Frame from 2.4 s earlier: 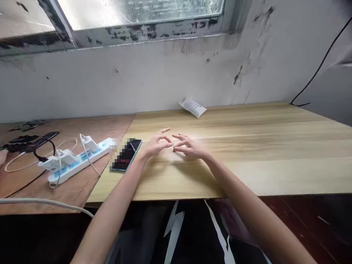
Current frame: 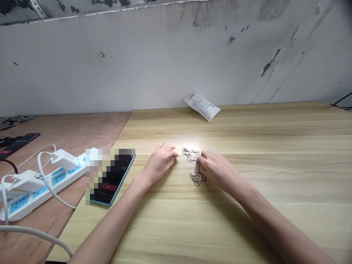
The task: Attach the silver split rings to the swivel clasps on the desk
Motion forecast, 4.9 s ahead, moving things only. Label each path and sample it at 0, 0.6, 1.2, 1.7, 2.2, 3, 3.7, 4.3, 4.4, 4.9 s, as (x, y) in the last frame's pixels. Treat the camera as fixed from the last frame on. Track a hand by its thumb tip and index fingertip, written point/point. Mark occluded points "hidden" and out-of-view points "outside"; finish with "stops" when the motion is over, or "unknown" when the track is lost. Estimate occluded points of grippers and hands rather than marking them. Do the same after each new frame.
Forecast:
silver split ring: hidden (178, 162) (183, 167) (183, 167) (184, 166) hidden hidden hidden hidden (184, 166)
left hand: (174, 157)/(178, 159) (176, 162)/(176, 164) (183, 167)/(182, 170) (183, 166)/(182, 169) (184, 167)/(183, 169) (189, 168)/(187, 169) (189, 173)/(189, 168) (185, 166)/(184, 167) stops
right hand: (203, 162)/(202, 167) (193, 164)/(191, 168) (189, 164)/(184, 166) (189, 164)/(183, 166) (188, 165)/(182, 164) (186, 166)/(179, 166) (187, 169)/(185, 174) (186, 168)/(180, 169) (187, 168)/(180, 168) (192, 167)/(188, 170)

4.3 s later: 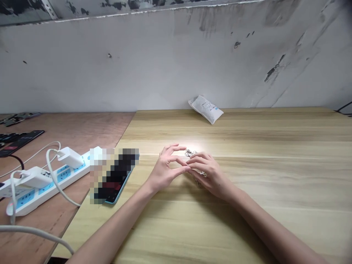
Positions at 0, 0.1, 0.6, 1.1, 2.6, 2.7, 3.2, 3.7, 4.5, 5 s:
silver swivel clasp: (190, 168) (190, 167) (191, 168) (199, 162) hidden hidden hidden hidden hidden hidden
silver split ring: hidden hidden (188, 167) (195, 162) hidden hidden hidden hidden hidden hidden
left hand: (190, 168)/(188, 169) (189, 167)/(187, 169) (187, 166)/(185, 170) (162, 160)/(161, 160) (180, 167)/(181, 168) (180, 167)/(180, 169) (181, 167)/(181, 170) (183, 168)/(181, 171) (182, 162)/(180, 165) (188, 165)/(189, 165)
right hand: (190, 170)/(184, 170) (191, 170)/(184, 170) (196, 169)/(192, 172) (204, 160)/(200, 162) (196, 167)/(196, 171) (196, 166)/(194, 168) (195, 166)/(192, 167) (195, 165)/(192, 167) (195, 166)/(191, 168) (192, 167)/(189, 168)

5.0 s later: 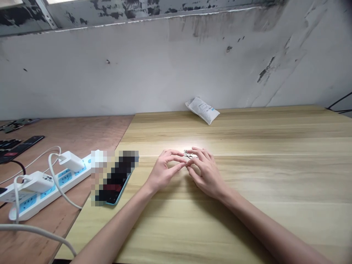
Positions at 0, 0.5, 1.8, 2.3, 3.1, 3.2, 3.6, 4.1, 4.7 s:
left hand: (186, 164)/(187, 165) (186, 165)/(184, 160) (182, 164)/(182, 165) (183, 164)/(186, 166) (159, 157)/(159, 159) (161, 163)/(158, 165) (166, 166)/(165, 169) (170, 169)/(173, 169) (175, 169)/(176, 170)
right hand: (191, 166)/(187, 168) (190, 169)/(186, 170) (189, 168)/(191, 170) (187, 170)/(185, 172) (195, 163)/(192, 164) (197, 161)/(193, 161) (198, 182)/(204, 180) (199, 178)/(201, 181) (192, 171)/(193, 174)

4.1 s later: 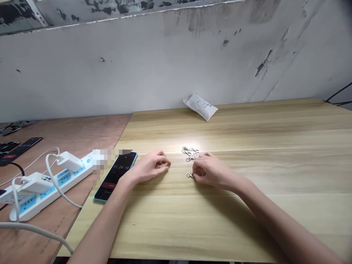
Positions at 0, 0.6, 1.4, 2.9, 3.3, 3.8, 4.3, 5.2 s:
silver swivel clasp: hidden (188, 169) (184, 164) (183, 164) (186, 159) hidden hidden hidden
silver split ring: (169, 166) (176, 167) (180, 164) (181, 164) (183, 160) hidden hidden hidden
left hand: (168, 166)/(171, 166) (174, 166)/(174, 167) (179, 165)/(178, 166) (181, 165)/(179, 167) (170, 159)/(171, 156) (161, 167)/(160, 171) (173, 171)/(170, 173) (173, 166)/(173, 168)
right hand: (197, 174)/(199, 177) (190, 167)/(191, 170) (188, 163)/(188, 165) (185, 166)/(183, 168) (190, 159)/(187, 158) (190, 170)/(192, 174) (189, 169)/(190, 174) (185, 170)/(189, 173)

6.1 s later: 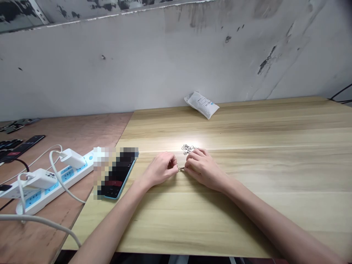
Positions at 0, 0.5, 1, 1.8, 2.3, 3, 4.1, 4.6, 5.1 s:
silver swivel clasp: (182, 169) (182, 168) (183, 166) (182, 163) (182, 163) (182, 164) (184, 157) (184, 160) (195, 149)
silver split ring: (178, 169) (180, 170) (179, 166) (178, 165) (179, 165) (179, 165) (182, 157) (180, 160) hidden
left hand: (175, 166)/(173, 168) (180, 167)/(178, 169) (178, 163)/(176, 166) (178, 163)/(176, 167) (178, 164)/(176, 167) (177, 163)/(175, 167) (180, 158)/(179, 158) (176, 159)/(177, 165) (152, 160)/(152, 159)
right hand: (186, 166)/(188, 170) (183, 166)/(184, 170) (187, 164)/(188, 168) (188, 162)/(188, 165) (187, 162)/(188, 166) (188, 162)/(186, 165) (187, 159)/(183, 160) (186, 161)/(187, 167) (198, 149)/(194, 150)

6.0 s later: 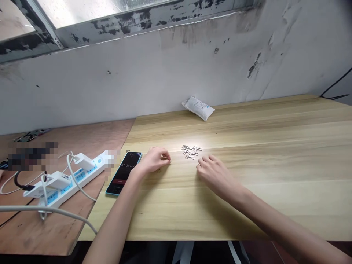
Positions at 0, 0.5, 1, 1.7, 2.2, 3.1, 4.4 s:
silver swivel clasp: (196, 165) (191, 160) (187, 157) (184, 153) (184, 154) (182, 156) (185, 158)
silver split ring: (170, 161) (176, 154) (180, 158) (183, 160) (184, 159) hidden (183, 159)
left hand: (170, 161)/(169, 163) (175, 154)/(177, 155) (180, 159)/(178, 160) (184, 162)/(181, 162) (184, 161)/(182, 162) (184, 156)/(183, 157) (181, 157)/(180, 161)
right hand: (206, 167)/(205, 175) (197, 157)/(196, 161) (190, 159)/(190, 160) (187, 153)/(186, 154) (187, 153)/(186, 154) (182, 159)/(181, 157) (186, 157)/(188, 167)

